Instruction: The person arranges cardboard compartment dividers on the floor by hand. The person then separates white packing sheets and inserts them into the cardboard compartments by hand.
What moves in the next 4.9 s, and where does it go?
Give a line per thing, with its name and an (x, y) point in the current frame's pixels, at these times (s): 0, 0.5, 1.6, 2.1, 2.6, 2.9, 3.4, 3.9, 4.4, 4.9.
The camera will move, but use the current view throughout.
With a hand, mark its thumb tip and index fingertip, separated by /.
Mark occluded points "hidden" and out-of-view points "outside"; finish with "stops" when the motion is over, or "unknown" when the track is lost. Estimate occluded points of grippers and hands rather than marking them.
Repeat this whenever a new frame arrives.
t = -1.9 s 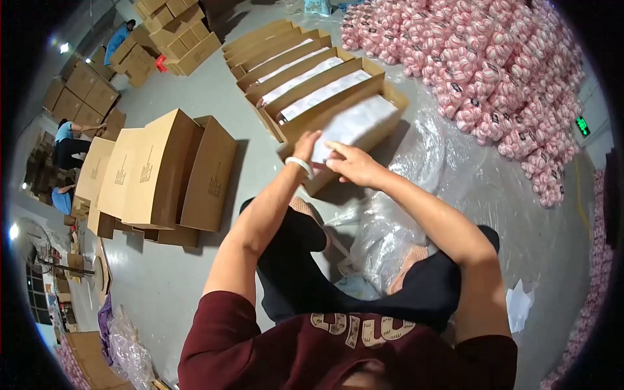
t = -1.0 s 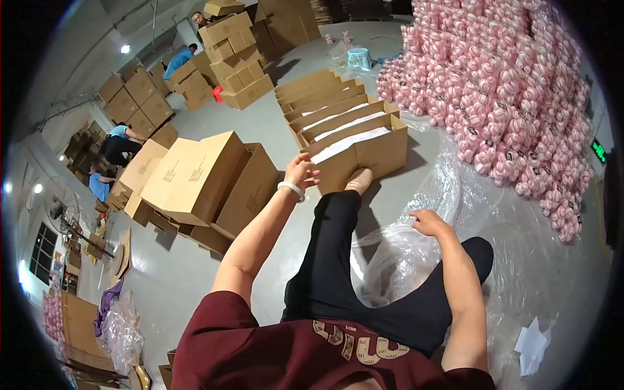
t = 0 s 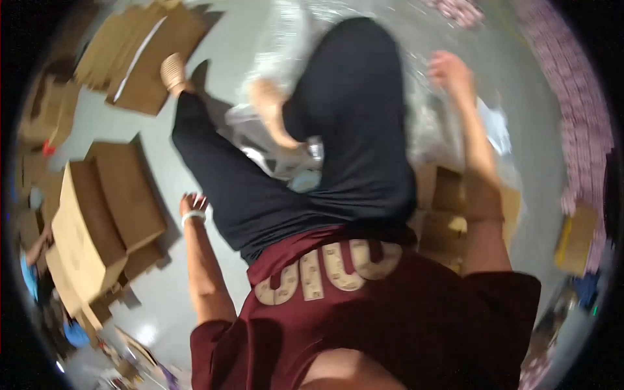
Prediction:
light blue plastic stool: (305, 180) hidden (373, 243) (396, 267) (355, 205) (334, 182) (332, 169) stops
left hand: (189, 195)/(186, 192) (194, 205)/(193, 199) (356, 240)/(348, 243) (368, 269)/(364, 281) (296, 234)/(291, 231) (273, 213)/(269, 211) (192, 157)/(183, 155) (132, 93)/(120, 94) (249, 19)/(258, 13) (320, 39)/(324, 42)
right hand: (443, 60)/(435, 55) (376, 194)/(384, 181) (398, 196)/(380, 170) (413, 180)/(402, 153) (430, 171)/(430, 149) (411, 168)/(414, 148) (393, 155)/(399, 138) (378, 153)/(388, 138) (429, 230)/(436, 222) (412, 249)/(414, 250)

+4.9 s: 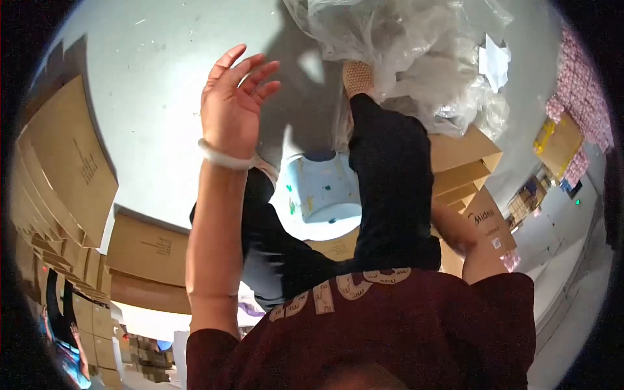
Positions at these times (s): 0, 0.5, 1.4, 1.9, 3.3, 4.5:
stack of white packing sheets: (493, 62) (493, 62) (493, 62) (493, 62) (493, 62) (418, 20)
left hand: (244, 65)/(246, 51) (248, 178)/(242, 164) (170, 161)/(161, 143) (151, 93)/(152, 79) (245, 162)/(222, 123) (158, 80)/(140, 116)
right hand: (387, 177)/(388, 167) (400, 185)/(403, 187) (353, 210)/(352, 205) (339, 200)/(329, 196) (441, 113)/(437, 118) (379, 45)/(375, 30)

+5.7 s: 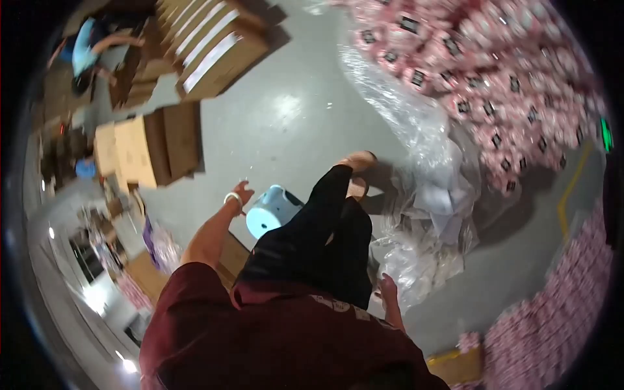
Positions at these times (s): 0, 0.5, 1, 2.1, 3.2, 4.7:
bunch of four cardboard compartments: (340, 275) (340, 275) (340, 275) hidden (324, 255) (263, 54)
left hand: (254, 194)/(248, 184) (301, 270)/(298, 267) (323, 258)/(319, 254) (253, 225)/(248, 217) (256, 143)/(273, 119) (217, 56)/(222, 50)
right hand: (380, 281)/(385, 274) (449, 222)/(451, 216) (460, 202)/(461, 192) (406, 171)/(407, 174) (269, 245)/(266, 263) (301, 131)/(310, 129)

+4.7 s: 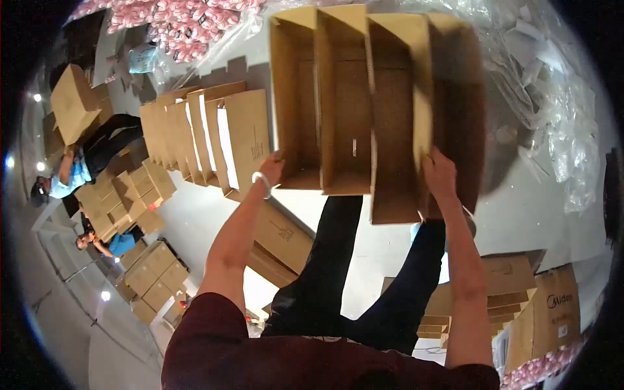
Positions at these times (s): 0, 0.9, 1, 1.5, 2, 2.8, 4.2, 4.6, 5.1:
light blue plastic stool: (419, 236) (419, 236) (419, 236) (419, 236) (419, 236) (419, 236) (458, 288) (473, 314) (473, 314)
bunch of four cardboard compartments: (372, 112) (473, 173) (501, 246) stops
bunch of three cardboard compartments: (497, 283) (497, 283) (497, 283) (482, 273) (487, 255) (433, 110) (537, 205) stops
left hand: (282, 162)/(281, 154) (306, 119)/(317, 126) (305, 108)/(310, 115) (345, 149)/(332, 126) (378, 203)/(369, 170) (342, 118)/(315, 105) (370, 130)/(383, 99) (414, 167)/(430, 142) (414, 189)/(421, 163)
right hand: (427, 157)/(430, 148) (391, 179)/(407, 170) (427, 213)/(439, 209) (460, 290)/(458, 309) (467, 259)/(470, 257) (443, 142)/(453, 127) (414, 262)/(420, 282) (385, 278)/(386, 294) (357, 270)/(360, 282)

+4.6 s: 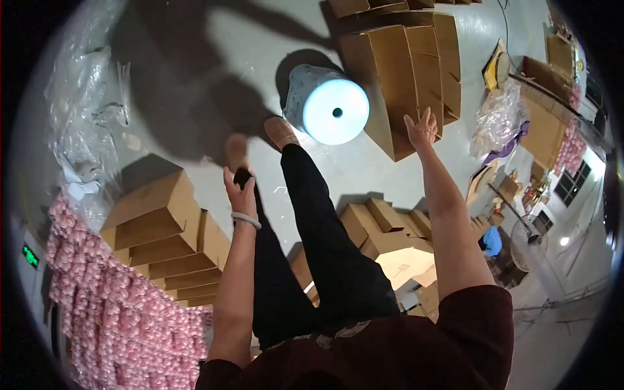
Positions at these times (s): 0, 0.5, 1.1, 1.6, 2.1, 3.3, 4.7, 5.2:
bunch of three cardboard compartments: (402, 80) (402, 80) (329, 123) (367, 96) (425, 75) (189, 103) (179, 116) (155, 172)
left hand: (250, 179)/(227, 168) (264, 175)/(250, 160) (308, 172)/(290, 161) (340, 150)/(337, 151) (392, 138)/(378, 117) (257, 130)/(259, 131) (270, 135)/(268, 142) (304, 171)/(293, 187)
right hand: (405, 118)/(429, 109) (403, 149)/(420, 140) (371, 136)/(391, 115) (409, 112)/(412, 109) (486, 124)/(486, 113) (215, 55)/(211, 53) (218, 66)/(226, 52) (131, 128)/(116, 123)

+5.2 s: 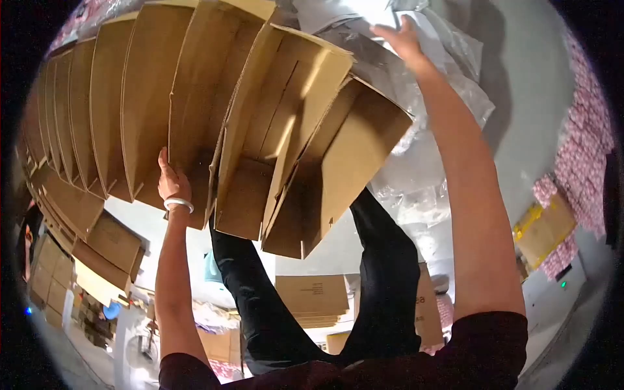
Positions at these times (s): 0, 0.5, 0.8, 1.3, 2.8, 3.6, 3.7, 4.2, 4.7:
light blue plastic stool: (212, 266) (212, 266) (212, 266) (212, 266) (212, 266) (212, 266) (212, 266) (240, 237) (208, 253)
stack of white packing sheets: (351, 15) (360, 27) (438, 116) (388, 162) (403, 183) (198, 145) (186, 139) (164, 177) (158, 201)
bunch of three cardboard compartments: (278, 132) (265, 129) (279, 128) (284, 137) stops
left hand: (175, 165)/(162, 148) (180, 173)/(169, 154) (185, 162)/(176, 144) (140, 160)/(130, 140) (223, 111)/(203, 85) (184, 157)/(194, 149) (172, 150)/(182, 140) (139, 185)/(146, 178) (136, 197)/(149, 191)
right hand: (372, 28)/(399, 15) (377, 26)/(384, 30) (451, 135)/(452, 131) (381, 179)/(399, 175) (387, 210)/(401, 204) (300, 223)/(298, 219) (294, 232)/(295, 229) (226, 245)/(234, 238) (229, 219)/(236, 215)

